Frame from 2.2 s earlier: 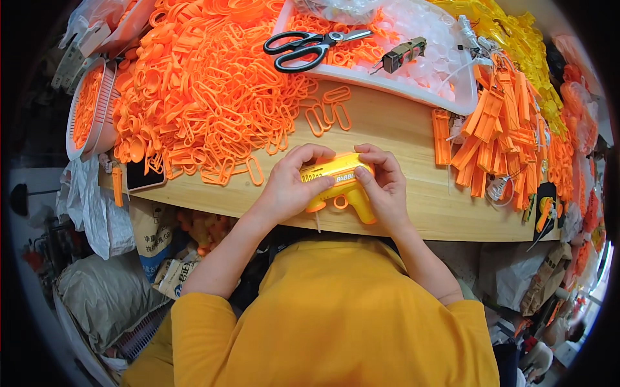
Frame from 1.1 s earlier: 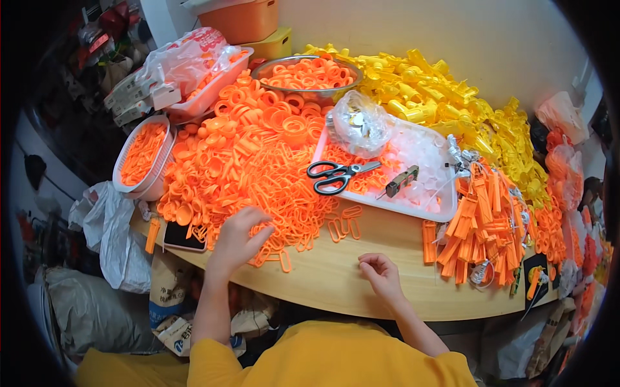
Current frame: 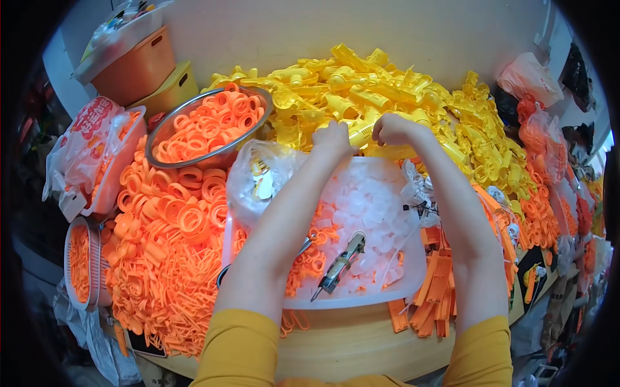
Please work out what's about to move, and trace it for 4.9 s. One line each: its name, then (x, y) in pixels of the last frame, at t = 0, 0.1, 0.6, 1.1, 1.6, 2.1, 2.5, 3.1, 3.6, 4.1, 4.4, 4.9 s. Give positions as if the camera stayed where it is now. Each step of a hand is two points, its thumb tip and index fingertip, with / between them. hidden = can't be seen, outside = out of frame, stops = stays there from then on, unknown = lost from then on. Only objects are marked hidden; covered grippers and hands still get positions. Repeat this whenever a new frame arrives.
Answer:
yellow toy gun shell half: (356, 135) (360, 132) (306, 83) (279, 111) (326, 186) (330, 207) (326, 217) stops
yellow toy gun shell half: hidden hidden hidden hidden (389, 114) (375, 153) (378, 151) (362, 188) stops
yellow toy gun shell half: hidden hidden hidden hidden hidden hidden hidden (440, 88) (399, 135) (366, 140) (357, 140) (351, 148)
left hand: (358, 152)/(341, 133) (358, 153)/(343, 133) (300, 72)/(312, 79) (265, 100)/(282, 109) (323, 170)/(313, 190) (327, 185)/(314, 172) (365, 174)/(364, 157) (349, 204)/(352, 178) (359, 129)/(356, 130) (329, 138)/(327, 139) (322, 138)/(320, 138) (314, 144)/(311, 144)
right hand: (382, 137)/(376, 140) (392, 124)/(384, 127) (363, 122)/(366, 102) (360, 140)/(358, 121) (402, 83)/(396, 84) (400, 125)/(395, 112) (415, 121)/(407, 108) (460, 73)/(458, 65) (414, 72)/(395, 72) (448, 170)/(455, 149) (446, 170)/(456, 158) (436, 157)/(445, 143)

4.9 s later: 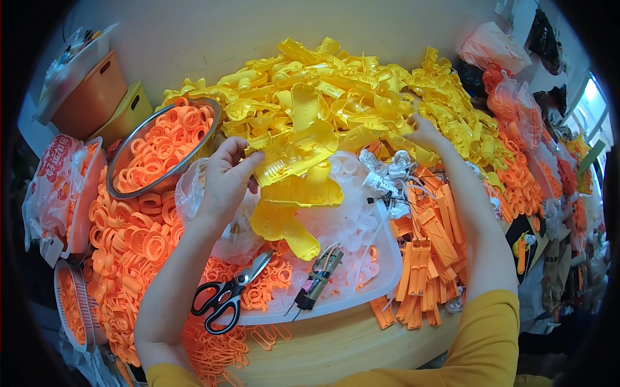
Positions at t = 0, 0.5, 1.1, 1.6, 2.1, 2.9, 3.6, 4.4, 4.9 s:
yellow toy gun shell half: (299, 148) (298, 155) (293, 158) (297, 167) (294, 172) (301, 171) (324, 164) (297, 364) (310, 347)
yellow toy gun shell half: hidden hidden hidden hidden hidden (378, 80) (429, 72) (371, 340) (369, 339)
left hand: (259, 151)/(256, 151) (258, 158)/(255, 156) (256, 161)/(253, 160) (263, 173)/(256, 170) (259, 178)/(252, 177) (266, 178)/(261, 178) (293, 172)/(290, 174) (270, 376)/(267, 369) (272, 328)/(268, 318)
right hand: (401, 140)/(410, 124) (418, 106)/(424, 91) (389, 105)/(383, 100) (337, 123)/(340, 104) (383, 66)/(397, 64) (378, 85)/(385, 84) (456, 84)/(448, 51) (383, 321)/(370, 325) (383, 321)/(381, 316)

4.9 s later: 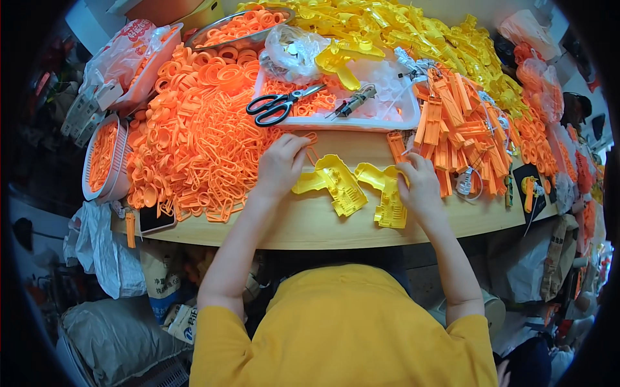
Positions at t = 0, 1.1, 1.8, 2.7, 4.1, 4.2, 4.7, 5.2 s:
yellow toy gun shell half: (334, 181) (323, 175) (318, 181) stops
yellow toy gun shell half: (387, 191) (382, 173) (366, 167) stops
white motor wired to orange battery holder: hidden hidden hidden (450, 80) (359, 193) (357, 185) (366, 189) (380, 200)
left hand: (306, 151)/(306, 141) (319, 195)/(319, 175) (306, 199)/(310, 183) (331, 159)/(340, 153) (371, 198)/(374, 195) (349, 188)/(349, 183) (330, 206)/(320, 204) (350, 213)/(346, 217)
right hand: (402, 176)/(401, 169) (339, 200)/(343, 167) (407, 139)/(413, 133) (453, 63)/(444, 70) (349, 196)/(374, 172) (352, 190)/(358, 180) (356, 183)/(362, 177) (386, 172)/(379, 184)

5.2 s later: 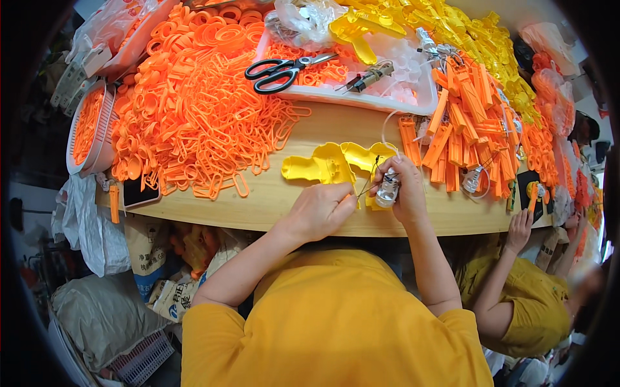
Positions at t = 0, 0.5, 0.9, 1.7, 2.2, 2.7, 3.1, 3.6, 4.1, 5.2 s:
yellow toy gun shell half: (326, 165) (326, 165) (326, 165) (326, 165) (326, 165) (326, 165) (348, 181) (358, 166) (352, 174) (354, 175)
white motor wired to orange battery holder: (386, 188) (377, 209) (369, 188) (357, 182) (355, 183) (361, 176) (350, 179) (310, 149) (328, 137) (332, 171)
left hand: (352, 198)/(347, 202) (352, 198)/(360, 180) (340, 188)/(343, 177) (326, 190)/(320, 186) (332, 191)/(330, 184) (345, 190)/(368, 162) (337, 186)/(336, 159) (324, 161)/(313, 142) (332, 149)/(316, 123) (333, 185)/(332, 157)
right hand: (395, 158)/(386, 169) (383, 177)/(375, 194) (364, 154)/(356, 172) (353, 173)/(352, 164) (355, 180)/(353, 165) (355, 179)/(372, 155) (352, 215)/(366, 167) (343, 191)/(383, 149) (353, 168)/(364, 138) (332, 193)/(355, 143)

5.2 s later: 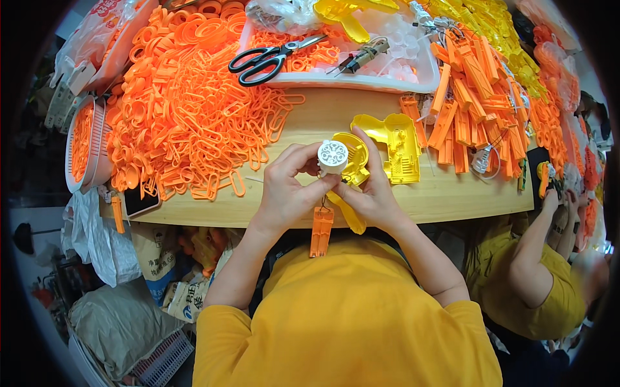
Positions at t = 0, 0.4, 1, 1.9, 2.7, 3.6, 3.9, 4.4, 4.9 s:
yellow toy gun shell half: (353, 166) (355, 168) (346, 184) (317, 149) (322, 150) stops
white motor wired to orange battery holder: (331, 161) (338, 156) (358, 153) (339, 153) stops
left hand: (333, 176)/(330, 145) (337, 172)/(333, 141) (350, 171)/(346, 138) (335, 175)/(335, 162) (324, 161)/(320, 163) (320, 171)/(319, 164) (328, 163)/(325, 162) (325, 155)/(320, 152) (311, 170)/(297, 148)
right hand: (333, 183)/(354, 128) (333, 184)/(350, 129) (351, 154)/(363, 138) (346, 162)/(350, 154) stops

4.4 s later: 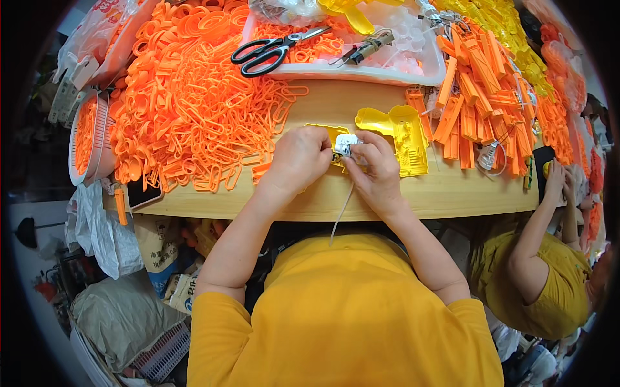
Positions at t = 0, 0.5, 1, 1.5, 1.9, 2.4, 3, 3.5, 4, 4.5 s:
yellow toy gun shell half: (330, 141) (322, 143) (325, 143) (327, 138) (324, 141) (314, 142) (313, 144) (312, 141) (310, 138) hidden
small orange ring trigger: hidden hidden hidden hidden hidden hidden hidden (309, 126) (323, 165) (324, 168)
left hand: (328, 148)/(323, 145) (313, 162)/(299, 140) (310, 152)/(308, 129) (318, 151)/(314, 128) (320, 162)/(313, 137) (328, 35)/(327, 32) (333, 47)/(331, 44) (311, 133)/(312, 121) (319, 172)/(321, 165) (319, 180)/(324, 170)

